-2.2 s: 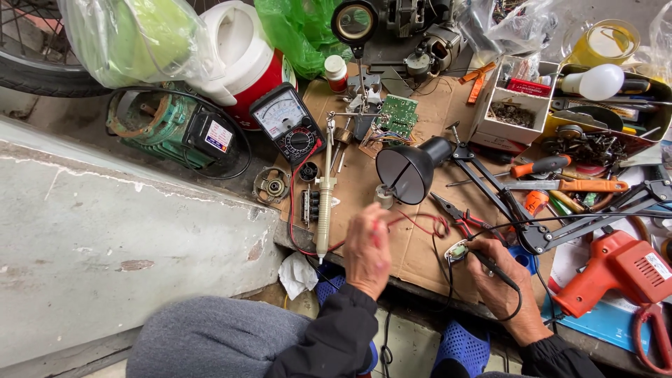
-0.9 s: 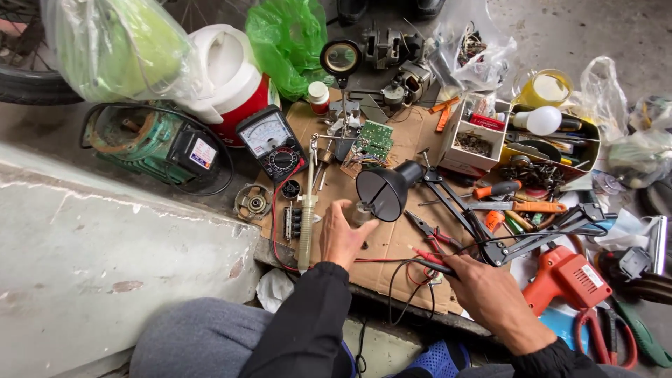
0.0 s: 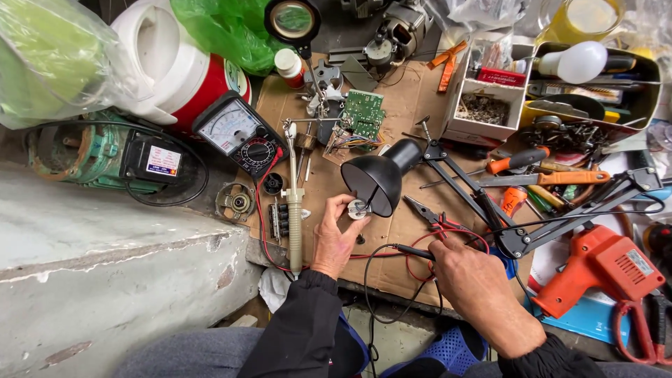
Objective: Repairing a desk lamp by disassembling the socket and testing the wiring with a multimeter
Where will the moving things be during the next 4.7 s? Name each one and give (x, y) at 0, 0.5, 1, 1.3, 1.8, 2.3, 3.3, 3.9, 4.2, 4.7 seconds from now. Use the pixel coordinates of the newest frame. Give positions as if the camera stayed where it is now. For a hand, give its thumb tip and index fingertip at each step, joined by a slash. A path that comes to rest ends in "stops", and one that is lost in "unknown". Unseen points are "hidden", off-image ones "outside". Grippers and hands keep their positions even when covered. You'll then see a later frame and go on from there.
red multimeter probe: hidden hidden hidden (441, 234) (442, 233) (431, 245) (411, 268) stops
left hand: (367, 223)/(352, 202) (367, 223)/(351, 202) (367, 225)/(352, 199) (356, 217)/(351, 206) (343, 207)/(360, 212) (343, 209)/(361, 213) (343, 211)/(361, 214) (344, 208)/(360, 212) stops
right hand: (441, 261)/(444, 259) (439, 264)/(441, 262) (440, 263)/(443, 263) (439, 264)/(444, 263) (441, 264)/(444, 260) (440, 263)/(439, 256) (435, 268)/(432, 259) (438, 268)/(434, 261) (432, 269)/(433, 262) (428, 270)/(433, 263)

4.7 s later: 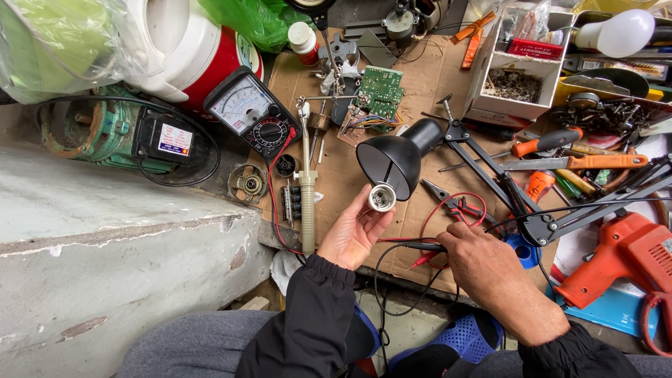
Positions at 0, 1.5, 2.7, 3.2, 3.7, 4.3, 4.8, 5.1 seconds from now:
white ceramic lamp socket: (382, 197) (373, 197) (382, 211) (373, 208) (383, 202) (384, 207) stops
red multimeter probe: (426, 256) (440, 240) (432, 204) (416, 208) (418, 196) (411, 197) stops
black multimeter probe: (426, 246) (439, 222) (474, 190) (443, 198) (414, 207) (404, 208) stops
left hand: (364, 191)/(379, 195) (361, 192)/(376, 193) (392, 213)/(379, 198) (385, 214)/(377, 194) (393, 215)/(386, 192) stops
right hand: (444, 256)/(449, 249) (456, 235)/(448, 221) (458, 208)/(451, 199) (444, 202)/(437, 191) (435, 203)/(421, 189) (429, 203)/(413, 189) stops

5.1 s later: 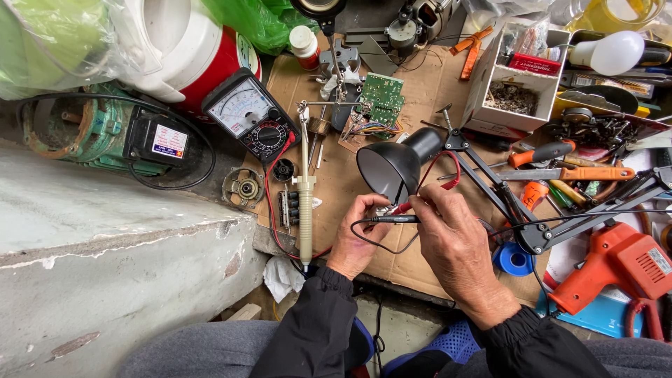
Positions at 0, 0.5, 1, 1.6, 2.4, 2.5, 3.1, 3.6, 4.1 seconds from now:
black multimeter probe: (401, 218) (401, 219) (398, 221) (391, 220) stops
right hand: (428, 210)/(411, 200) (428, 210)/(411, 200) (423, 211)/(406, 203) (420, 209)/(404, 200) (420, 209)/(404, 201) (421, 208)/(405, 201) (420, 209)/(405, 202) (419, 208)/(405, 202) (414, 205)/(400, 202)

